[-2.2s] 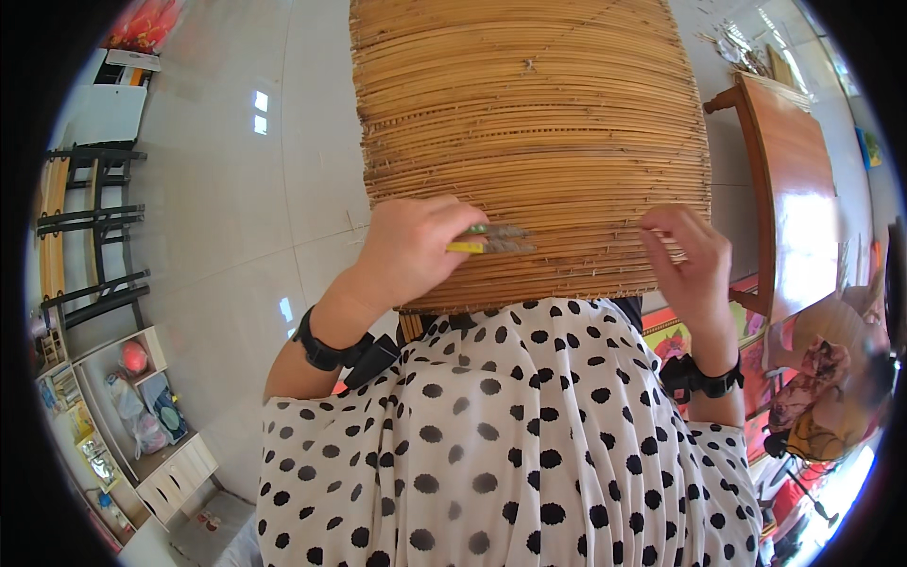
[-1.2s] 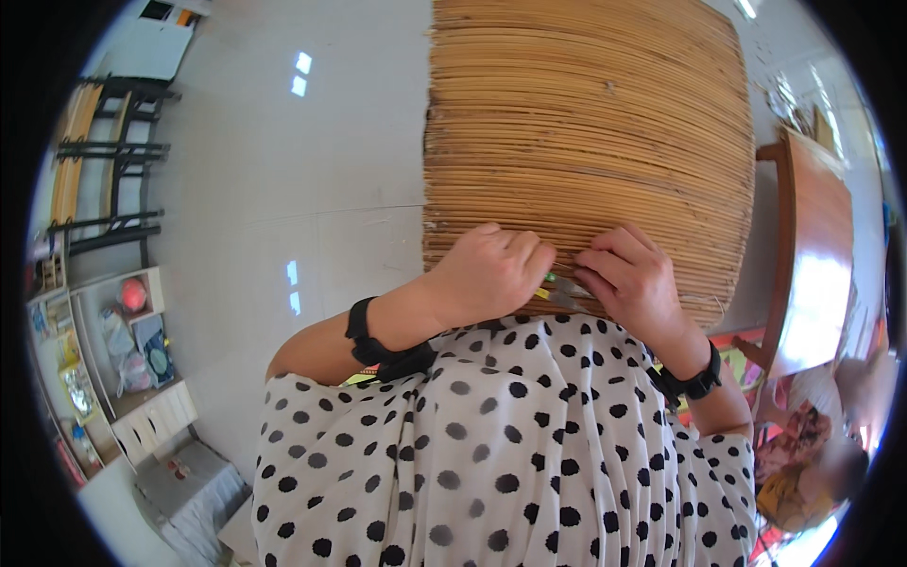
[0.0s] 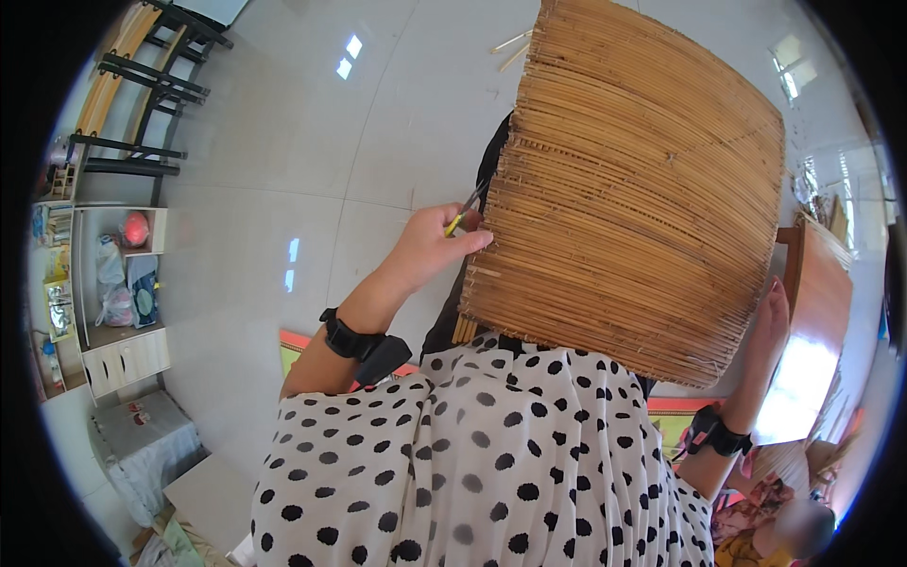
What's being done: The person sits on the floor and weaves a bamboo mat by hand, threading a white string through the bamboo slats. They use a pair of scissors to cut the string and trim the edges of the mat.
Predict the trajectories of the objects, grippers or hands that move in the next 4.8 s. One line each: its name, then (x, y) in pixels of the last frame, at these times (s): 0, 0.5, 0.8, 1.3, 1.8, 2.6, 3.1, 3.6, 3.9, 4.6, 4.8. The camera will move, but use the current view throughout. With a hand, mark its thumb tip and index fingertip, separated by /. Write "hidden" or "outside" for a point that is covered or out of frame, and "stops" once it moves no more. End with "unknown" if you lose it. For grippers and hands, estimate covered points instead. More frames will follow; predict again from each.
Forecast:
bamboo slat mat: (641, 196) (645, 191) (644, 189) (646, 188) (646, 190) (644, 188) (641, 188) (641, 187) (640, 188) (621, 207) (635, 195)
yellow-green thread snips: (465, 211) (479, 157) (488, 153) (489, 153) (489, 144) (473, 132) (463, 207) (469, 211) (458, 212) (433, 186) (432, 145)
left hand: (488, 237)/(480, 229) (508, 170)/(500, 186) (520, 167)/(510, 182) (519, 168)/(504, 183) (518, 160)/(507, 170) (490, 134)/(500, 155) (483, 220)/(477, 236) (491, 228)/(488, 236) (474, 224)/(483, 213) (464, 206)/(478, 176) (481, 149)/(478, 124)
right hand: (768, 299)/(763, 299) (760, 295)/(752, 296) (761, 298)/(752, 298) (761, 298)/(753, 300) (755, 297)/(748, 304) (755, 298)/(747, 303) (764, 301)/(759, 301) (765, 304)/(759, 298) (767, 310)/(759, 300) (776, 302)/(770, 298) (790, 300)/(781, 296)

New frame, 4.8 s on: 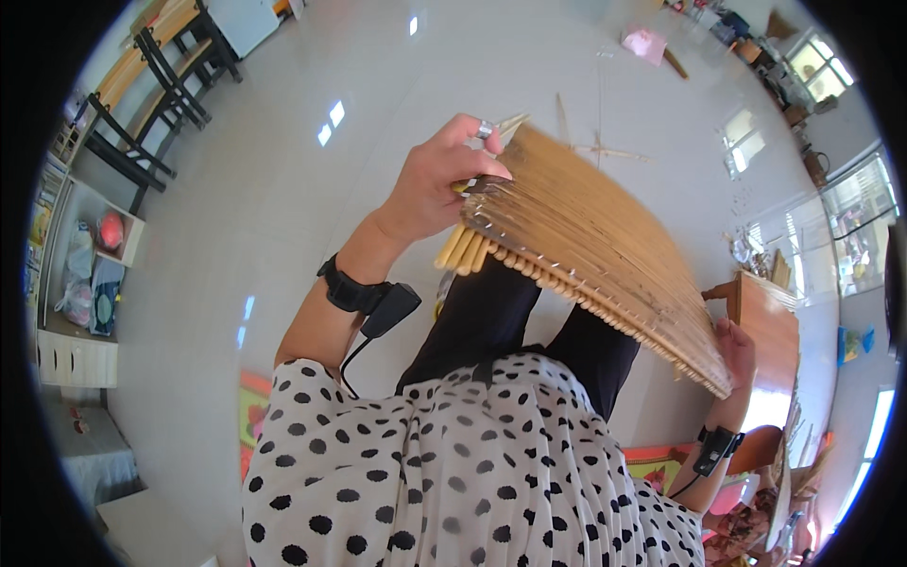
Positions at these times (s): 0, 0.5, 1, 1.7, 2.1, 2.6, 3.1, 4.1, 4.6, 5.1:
bamboo slat mat: (595, 248) (653, 143) (665, 137) (697, 106) (730, 106) (741, 145) (725, 172) (695, 167) (743, 178) (759, 185)
yellow-green thread snips: (468, 184) (544, 37) outside outside outside outside outside outside (834, 119) (832, 109)
left hand: (499, 193)/(505, 172) (588, 60)/(577, 51) (631, 24)/(619, 22) outside outside outside (551, 2)/(548, 3) unknown
right hand: (732, 324)/(723, 322) (748, 289)/(742, 288) (759, 256)/(757, 245) (791, 247)/(789, 237) (826, 248)/(821, 230) (842, 248)/(836, 230) (833, 243)/(824, 236) (832, 243)/(825, 243) (836, 254)/(831, 252) (836, 255)/(831, 252)

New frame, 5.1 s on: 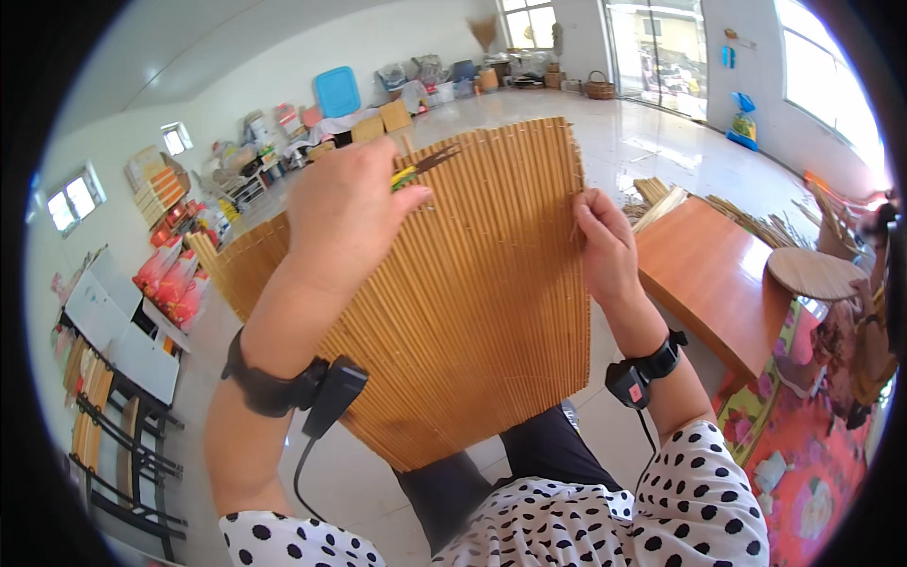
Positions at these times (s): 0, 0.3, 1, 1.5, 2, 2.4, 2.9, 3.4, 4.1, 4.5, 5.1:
yellow-green thread snips: (418, 167) (428, 161) (408, 149) (414, 141) (412, 137) (412, 141) (407, 147) (421, 150) (420, 141) (415, 139) (340, 142)
left hand: (422, 198)/(382, 174) (425, 185)/(401, 146) (414, 169)/(407, 130) (413, 167)/(401, 150) (410, 159)/(390, 156) (414, 163)/(401, 123) (406, 169)/(404, 127) (418, 171)/(408, 135) (417, 164)/(395, 165) (415, 160)/(389, 161) (363, 159)/(360, 140)
right hand: (578, 204)/(572, 211) (588, 204)/(581, 207) (592, 205)/(590, 212) stops

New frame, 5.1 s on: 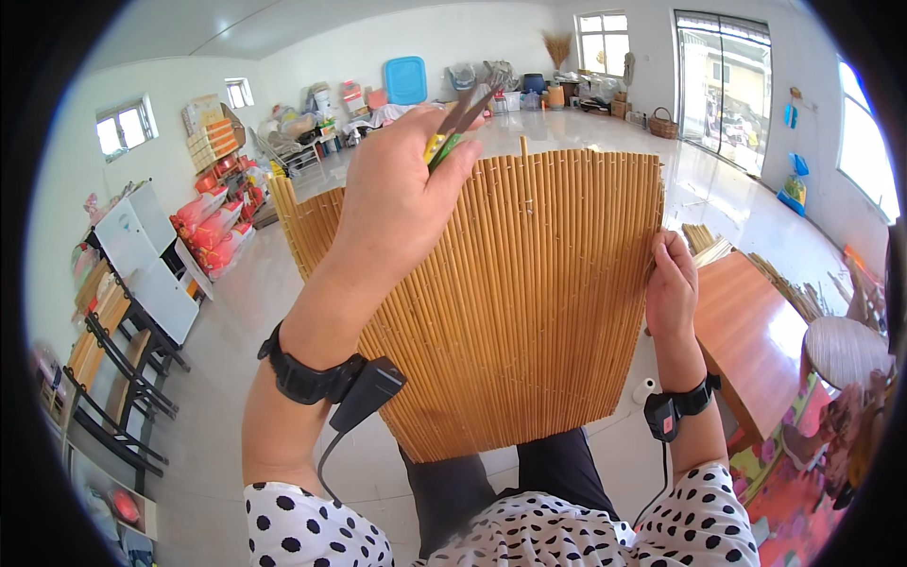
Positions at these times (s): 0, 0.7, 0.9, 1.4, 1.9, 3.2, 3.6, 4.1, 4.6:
bamboo slat mat: (495, 308) (494, 306) (490, 306) (491, 304) (488, 304) (461, 291) (461, 240) (452, 255) (434, 299)
yellow-green thread snips: (453, 128) (535, 271) (369, 244) (295, 376) (354, 397) (308, 344) (301, 307) (324, 323) (334, 344)
left hand: (475, 150)/(472, 131) (484, 256)/(484, 252) (354, 231)/(362, 211) (316, 378)/(311, 359) (374, 407)/(373, 397) (322, 344)/(326, 354) (316, 306)/(320, 312) (337, 318)/(343, 325) (346, 343)/(352, 344)
right hand: (657, 242)/(654, 247) (657, 240)/(653, 247) (657, 242)/(653, 247) (653, 237)/(650, 243) (650, 228)/(643, 234) (621, 226)/(609, 231) (627, 226)/(618, 230) (612, 242)/(613, 248) (549, 292)/(549, 299)

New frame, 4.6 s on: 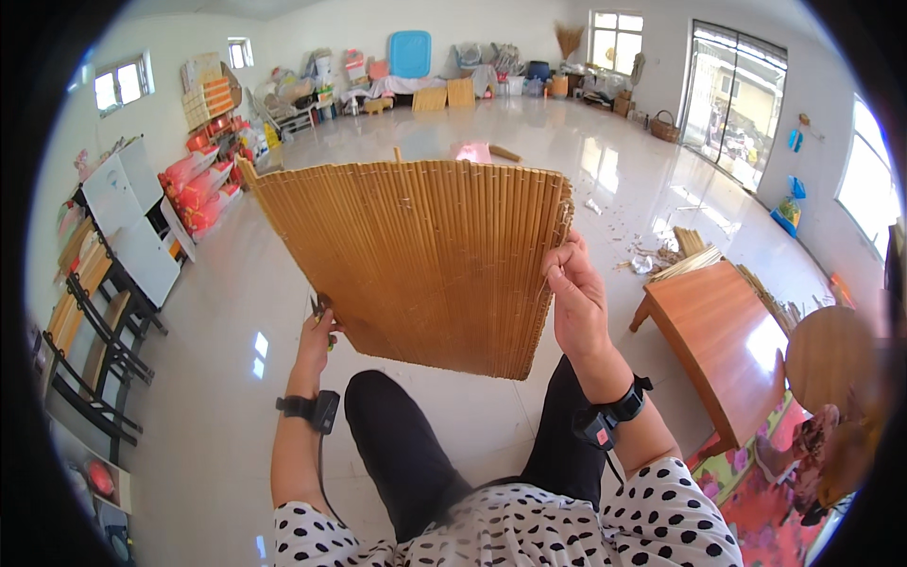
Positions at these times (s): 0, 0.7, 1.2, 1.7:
bamboo slat mat: (425, 269) (430, 333) (440, 348) (416, 346)
yellow-green thread snips: (317, 309) (347, 342) (377, 353) (348, 350)
left hand: (329, 309)/(335, 311) (357, 345)/(360, 347) (385, 357)/(392, 355) (359, 345)/(371, 344)
right hand: (548, 270)/(548, 277) (505, 349)/(505, 354) (490, 387)/(490, 386) (466, 390)/(463, 385)

